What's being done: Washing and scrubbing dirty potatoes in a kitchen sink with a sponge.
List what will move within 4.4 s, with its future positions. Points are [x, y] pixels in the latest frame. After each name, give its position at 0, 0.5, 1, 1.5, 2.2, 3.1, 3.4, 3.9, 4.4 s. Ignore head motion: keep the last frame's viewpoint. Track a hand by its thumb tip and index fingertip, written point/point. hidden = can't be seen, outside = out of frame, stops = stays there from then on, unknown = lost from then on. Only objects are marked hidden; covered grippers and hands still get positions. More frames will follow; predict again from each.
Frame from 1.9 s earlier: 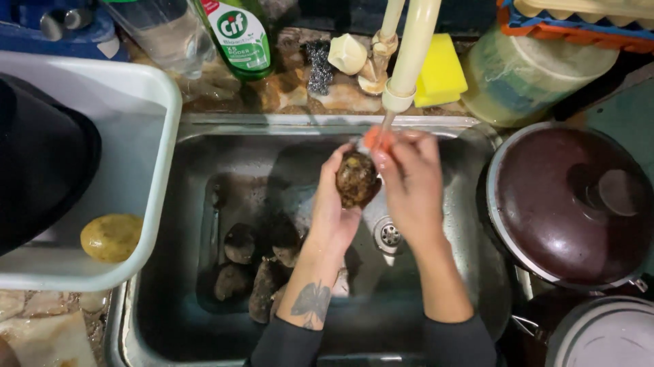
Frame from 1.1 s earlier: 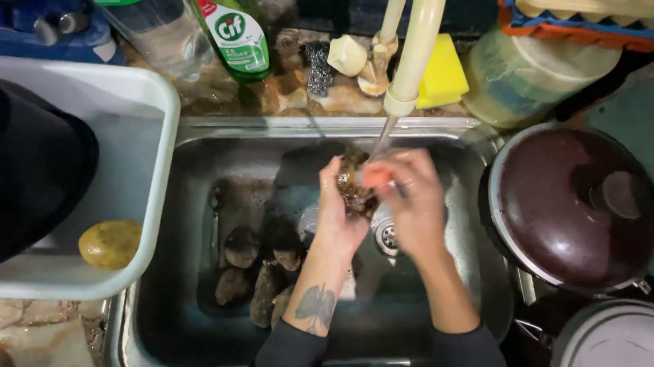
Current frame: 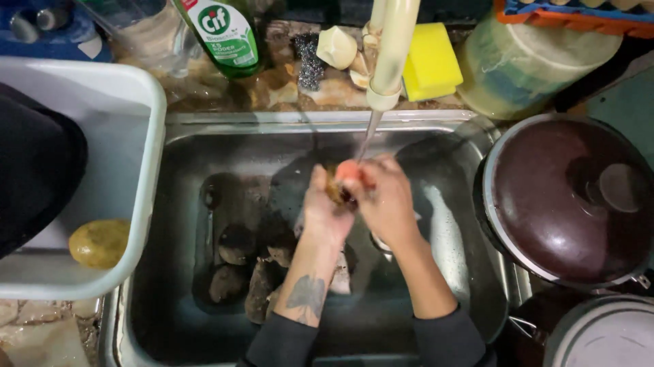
dirty yellow-brown potato: [340, 186] [335, 180] [334, 171] [346, 184] [342, 172] [365, 188] [342, 175] [347, 179] [352, 183]
small orange scrub brush: [350, 172] [333, 184] [327, 181] [347, 168] [363, 178] [375, 145] [355, 162] [339, 172] [355, 168]
left hand: [316, 167]/[344, 167] [330, 178]/[346, 170] [324, 180]/[339, 167] [326, 173]/[347, 161] [317, 174]/[340, 161] [348, 159]/[359, 156] [364, 196]/[347, 160] [365, 180]/[355, 161] [364, 209]/[356, 172]
right hand: [350, 185]/[348, 170] [339, 186]/[334, 175] [335, 185]/[332, 171] [347, 183]/[347, 172] [357, 192]/[351, 176] [378, 154]/[376, 143] [366, 166]/[364, 153] [346, 174]/[347, 164] [361, 174]/[354, 165]

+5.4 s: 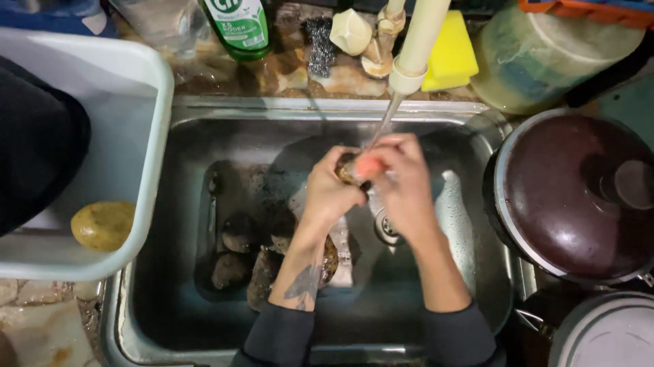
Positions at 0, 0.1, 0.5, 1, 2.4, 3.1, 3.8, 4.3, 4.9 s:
dirty yellow-brown potato: [350, 169] [358, 170] [353, 175] [358, 168] [364, 175] [350, 153] [345, 156] [358, 179] [370, 176]
small orange scrub brush: [368, 165] [382, 152] [361, 167] [381, 150] [378, 152] [354, 170] [344, 181] [379, 150] [392, 143]
left hand: [363, 181]/[357, 151] [369, 197]/[364, 157] [375, 197]/[366, 159] [375, 192]/[364, 155] [356, 142]/[362, 133] [330, 139]/[349, 136] [329, 140]/[344, 134] [340, 142]/[353, 141] [387, 206]/[376, 147]
right hand: [374, 171]/[371, 158] [383, 164]/[380, 151] [367, 169]/[364, 157] [377, 162]/[375, 152] [382, 155]/[381, 135] [362, 173]/[362, 159] [354, 176]/[355, 164] [375, 163]/[378, 148] [390, 148]/[390, 139]

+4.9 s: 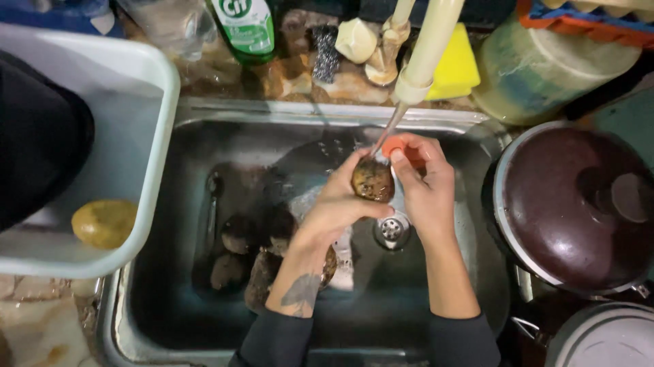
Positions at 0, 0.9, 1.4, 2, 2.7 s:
dirty yellow-brown potato: [373, 180] [352, 167] [367, 179] [350, 176] [351, 177]
small orange scrub brush: [395, 148] [357, 166] [379, 154] [370, 163] [370, 179]
left hand: [389, 210]/[379, 151] [368, 179]/[360, 136] [378, 188]/[379, 146] [361, 189]/[357, 145] [364, 182]/[351, 144]
right hand: [393, 153]/[394, 144] [362, 170]/[369, 152] [376, 163]/[380, 148] [364, 172]/[373, 159] [373, 169]/[374, 163]

